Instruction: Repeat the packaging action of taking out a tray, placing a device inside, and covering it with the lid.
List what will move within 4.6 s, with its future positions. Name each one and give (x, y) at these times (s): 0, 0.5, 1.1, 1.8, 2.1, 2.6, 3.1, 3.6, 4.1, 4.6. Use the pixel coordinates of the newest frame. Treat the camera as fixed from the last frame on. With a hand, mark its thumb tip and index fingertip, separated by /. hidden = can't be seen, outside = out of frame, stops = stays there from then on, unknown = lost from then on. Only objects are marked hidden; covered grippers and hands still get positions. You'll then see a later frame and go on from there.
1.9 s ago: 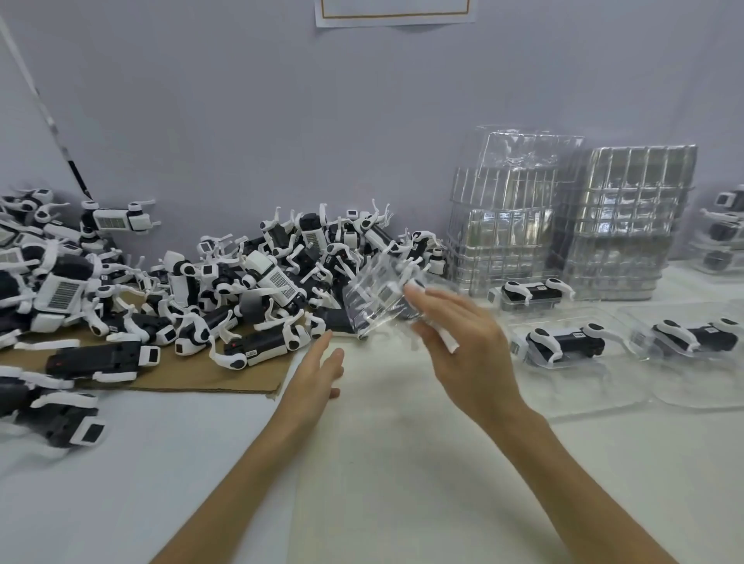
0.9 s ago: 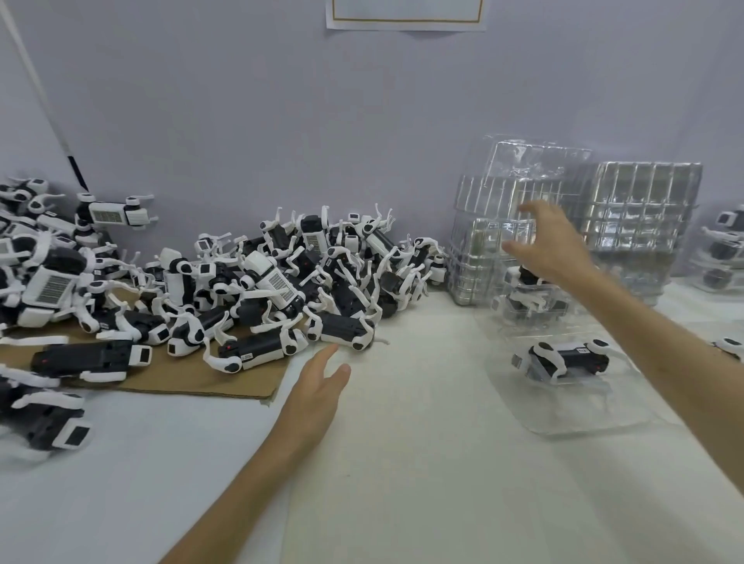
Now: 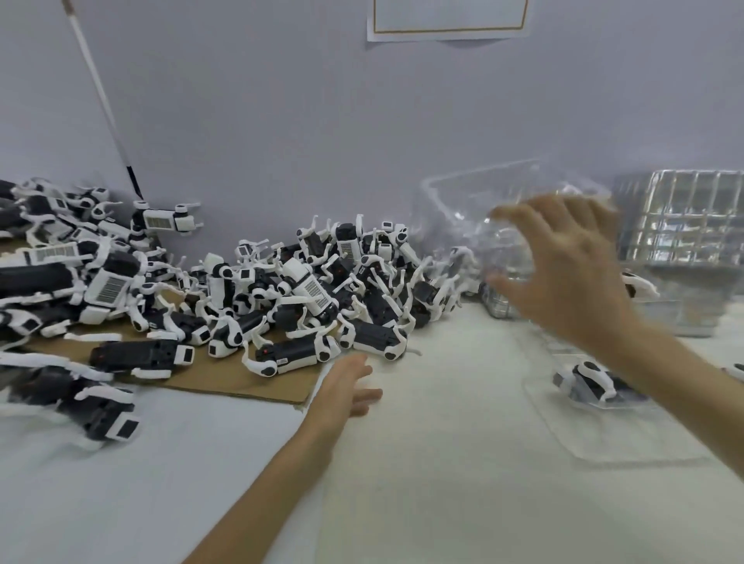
clear plastic tray: (511, 221) (438, 359) (476, 372) (442, 352) (456, 369) (429, 368) (432, 391) (431, 429) stops
black and white robot dog toy: (374, 337) (374, 337) (374, 337) (374, 337) (374, 337) (374, 337) (374, 337) (374, 337) (393, 314) (399, 349)
left hand: (361, 358)/(369, 355) (381, 364)/(362, 342) (450, 414)/(409, 342) (373, 345)/(397, 344) (371, 338)/(363, 313) (415, 373)/(364, 326) (369, 350)/(357, 341) (363, 367)/(368, 354) (364, 357)/(336, 324) (370, 338)/(356, 305)
right hand: (490, 272)/(500, 212) (464, 427)/(418, 382) (450, 380)/(492, 352) (486, 379)/(457, 380) (490, 399)/(450, 397) (505, 365)/(483, 334) (507, 352)/(495, 317) (416, 344)/(422, 334) (419, 276)/(414, 295) (451, 319)/(425, 315)

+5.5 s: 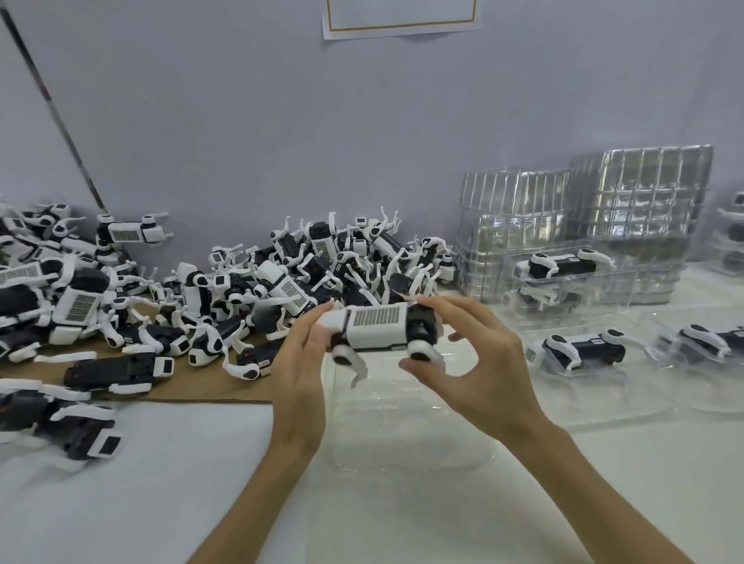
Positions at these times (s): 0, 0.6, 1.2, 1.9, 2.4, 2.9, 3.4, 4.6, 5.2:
clear plastic tray: (409, 413) (409, 413) (409, 413) (409, 413) (408, 417) (405, 407) (402, 398) (396, 347) (396, 344)
black and white robot dog toy: (379, 329) (440, 306) (403, 370) (405, 378) (409, 386) (406, 377) (404, 371) (391, 340) (394, 337)
left hand: (316, 328)/(334, 306) (350, 358)/(354, 344) (345, 360)/(366, 352) (339, 366)/(361, 362) (336, 370)/(358, 381) (364, 363)/(356, 354) (366, 351)/(351, 333) (362, 351)/(327, 307) (383, 375)/(334, 314)
right hand: (403, 357)/(420, 297) (466, 303)/(469, 310) (424, 354)/(433, 363) (428, 363)/(432, 368) (427, 370)/(434, 369) (422, 362)/(434, 360) (420, 360)/(436, 360) (433, 350)/(434, 310) (435, 341)/(456, 295)

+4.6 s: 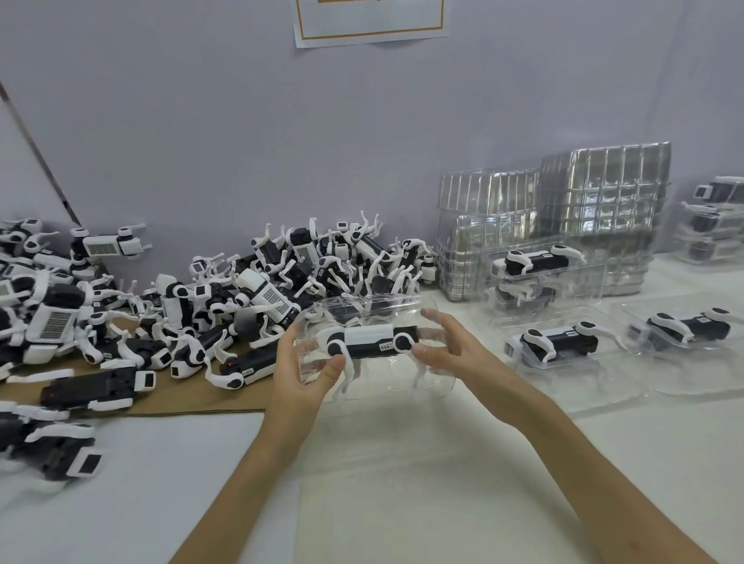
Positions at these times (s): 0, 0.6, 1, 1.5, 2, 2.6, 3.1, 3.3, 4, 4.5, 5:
robot dog toy in clear tray: (559, 344) (559, 344) (559, 344) (559, 344) (559, 344) (559, 344) (559, 344) (559, 344) (559, 344) (559, 344) (662, 332)
robot dog toy in clear tray: (688, 329) (688, 329) (688, 329) (688, 329) (688, 329) (688, 329) (688, 329) (688, 329) (688, 329) (688, 329) (740, 315)
clear plastic tray: (374, 349) (374, 346) (370, 347) (364, 347) (389, 349) (363, 337) (386, 348) (388, 351) (422, 395) (461, 379) (560, 367)
black and white robot dog toy: (370, 342) (373, 340) (370, 341) (365, 342) (390, 349) (362, 334) (388, 347) (387, 351) (416, 376) (466, 360) (565, 344)
left hand: (343, 354)/(308, 313) (365, 377)/(315, 319) (361, 378)/(307, 320) (365, 376)/(305, 326) (383, 389)/(328, 318) (357, 367)/(291, 319) (350, 352)/(335, 320) (332, 343)/(322, 323) (311, 350)/(308, 333) (301, 355)/(301, 344) (304, 358)/(305, 346)
right hand: (411, 349)/(414, 310) (413, 341)/(433, 295) (410, 340)/(428, 296) (383, 367)/(384, 359) (389, 409)/(368, 385) (384, 388)/(362, 378) (373, 382)/(365, 360) (367, 401)/(353, 376) (420, 342)/(427, 363) (385, 375)/(378, 355) (494, 366)/(473, 351)

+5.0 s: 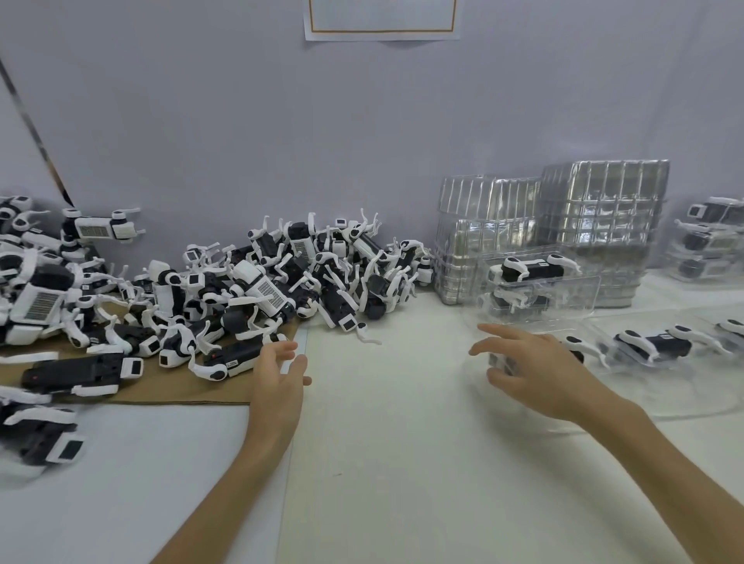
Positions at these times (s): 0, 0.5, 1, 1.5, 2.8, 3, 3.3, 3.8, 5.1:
robot dog toy in clear tray: (534, 271) (534, 271) (534, 271) (534, 271) (597, 348) (622, 351) (622, 351) (668, 342) (682, 342)
robot dog toy in clear tray: (654, 345) (728, 334) hidden hidden hidden hidden hidden hidden hidden
clear plastic tray: (556, 374) (658, 361) (687, 347) (709, 350) (709, 350) (709, 350) (709, 350) (709, 350) hidden
black and white robot dog toy: (564, 352) (668, 340) (698, 330) (707, 332) (707, 332) (707, 332) (707, 332) (707, 332) hidden
left hand: (297, 353)/(299, 341) (298, 354)/(298, 342) (298, 356)/(298, 343) (298, 356)/(302, 345) (301, 358)/(302, 346) (302, 358)/(302, 344) (311, 361)/(310, 346) (312, 362)/(312, 347) (318, 365)/(319, 351)
right hand: (486, 371)/(466, 355) (603, 361)/(576, 342) (646, 353)/(620, 339) (514, 286)/(484, 261) (521, 334)/(504, 308) (549, 338)/(536, 316) (491, 324)/(494, 289) (593, 336)/(566, 304) (500, 248)/(509, 215)

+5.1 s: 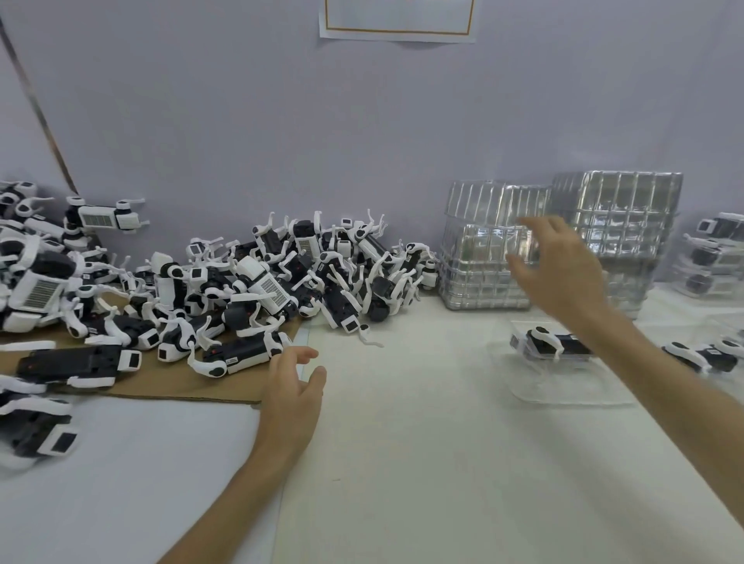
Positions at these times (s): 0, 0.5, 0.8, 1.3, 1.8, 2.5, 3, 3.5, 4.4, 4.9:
bunch of nested clear trays: (498, 205) (502, 201) (467, 184) (357, 347) (376, 348) (378, 350) (391, 344) (501, 293) (492, 211) (496, 215)
left hand: (319, 366)/(321, 352) (323, 365)/(327, 353) (341, 369)/(356, 374) (359, 361)/(366, 374) (377, 384)/(387, 382) (388, 380)/(377, 391) (381, 375)/(382, 387) (330, 359)/(344, 358) (337, 357)/(347, 360) (338, 359)/(359, 355)
right hand: (510, 255)/(521, 221) (490, 211)/(514, 197) (470, 203)/(495, 182) (385, 380)/(397, 351) (375, 390)/(394, 369) (391, 374)/(395, 362) (405, 368)/(407, 356) (493, 306)/(492, 300) (488, 225)/(495, 190) (412, 245)/(401, 238)

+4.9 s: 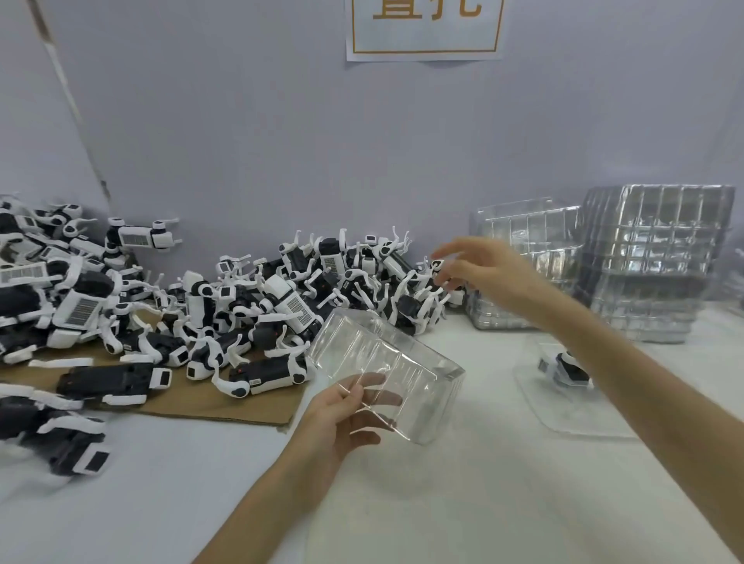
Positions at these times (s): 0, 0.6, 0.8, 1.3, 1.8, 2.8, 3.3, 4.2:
clear plastic tray: (387, 372) (386, 360) (389, 359) (401, 358) (411, 354) (345, 359) (385, 374) (388, 373)
clear plastic tray: hidden hidden hidden hidden hidden (617, 277) (550, 140) (544, 223)
left hand: (365, 384)/(387, 380) (390, 396)/(401, 400) (395, 397)/(394, 410) (398, 391)/(406, 384) (392, 388)/(405, 387) (339, 385)/(348, 385) (352, 392)/(361, 392) (356, 394)/(366, 393)
right hand: (441, 266)/(431, 258) (394, 400)/(407, 369) (406, 394)/(413, 381) (423, 371)/(425, 352) (435, 363)/(435, 344) (637, 298)/(643, 289) (570, 146)/(589, 109) (553, 356)/(566, 343)

